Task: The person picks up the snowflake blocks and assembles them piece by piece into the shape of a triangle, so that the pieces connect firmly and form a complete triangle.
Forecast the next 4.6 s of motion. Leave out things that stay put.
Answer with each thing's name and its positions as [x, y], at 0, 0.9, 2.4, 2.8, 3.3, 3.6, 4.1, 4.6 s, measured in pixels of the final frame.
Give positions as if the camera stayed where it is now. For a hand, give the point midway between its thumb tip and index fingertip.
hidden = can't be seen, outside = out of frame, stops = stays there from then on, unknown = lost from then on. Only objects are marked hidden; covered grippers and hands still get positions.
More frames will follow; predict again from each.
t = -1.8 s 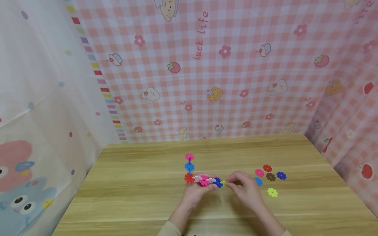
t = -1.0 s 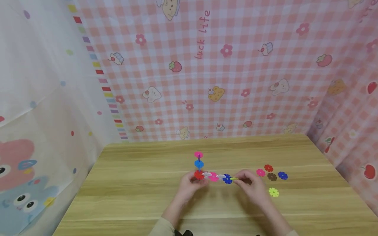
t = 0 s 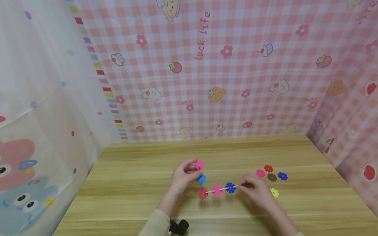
yellow snowflake block: [275, 193] hidden [273, 193] [274, 192] [264, 187] [243, 182] [221, 178] [211, 172]
right hand: [233, 184] [239, 186] [267, 189] [268, 189] [259, 183] [240, 178] [219, 173] [212, 168]

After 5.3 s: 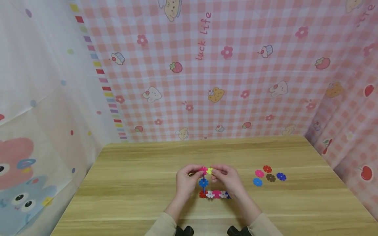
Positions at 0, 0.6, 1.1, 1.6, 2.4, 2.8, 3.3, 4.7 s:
dark blue snowflake block: [282, 176] [282, 176] [282, 176] [282, 176] [281, 176] [281, 176] [284, 179] [219, 172]
right hand: [210, 167] [210, 168] [216, 167] [250, 169] [277, 172] [275, 173] [278, 176] [217, 169]

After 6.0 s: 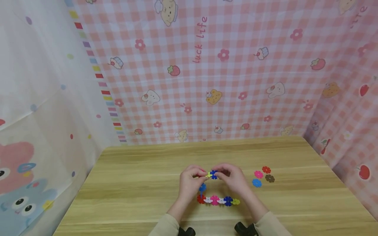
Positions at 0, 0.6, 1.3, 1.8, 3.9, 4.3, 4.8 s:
brown snowflake block: [270, 178] [270, 178] [270, 178] [270, 178] [265, 178] [244, 178] [226, 176]
right hand: [212, 169] [213, 165] [214, 167] [232, 168] [260, 176] [241, 175] [225, 173]

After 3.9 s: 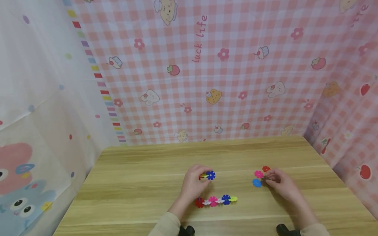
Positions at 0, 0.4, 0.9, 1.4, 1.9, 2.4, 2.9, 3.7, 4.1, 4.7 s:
brown snowflake block: [266, 178] [244, 179] [226, 177] [220, 175] [218, 176] [218, 176] [217, 173] stops
right hand: [260, 176] [241, 175] [225, 174] [219, 170] [216, 172] [216, 172] [216, 170] [218, 170] [237, 169] [253, 177]

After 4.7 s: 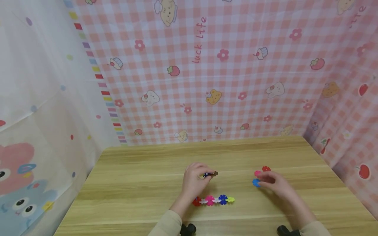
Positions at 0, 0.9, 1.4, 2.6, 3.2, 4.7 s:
light blue snowflake block: [256, 183] [257, 184] [257, 184] [222, 173] [222, 172] [216, 172]
right hand: [252, 176] [251, 181] [252, 181] [221, 169] [221, 168] [217, 167]

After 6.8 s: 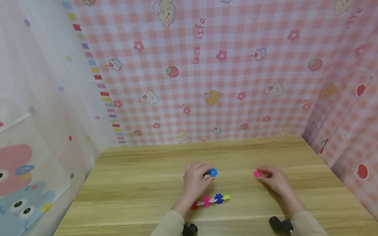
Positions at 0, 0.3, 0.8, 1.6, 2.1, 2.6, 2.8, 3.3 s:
pink snowflake block: [258, 174] [258, 175] [257, 177] [223, 171] [223, 171] [222, 173] stops
right hand: [253, 171] [253, 173] [253, 174] [222, 169] [222, 169] [221, 170] stops

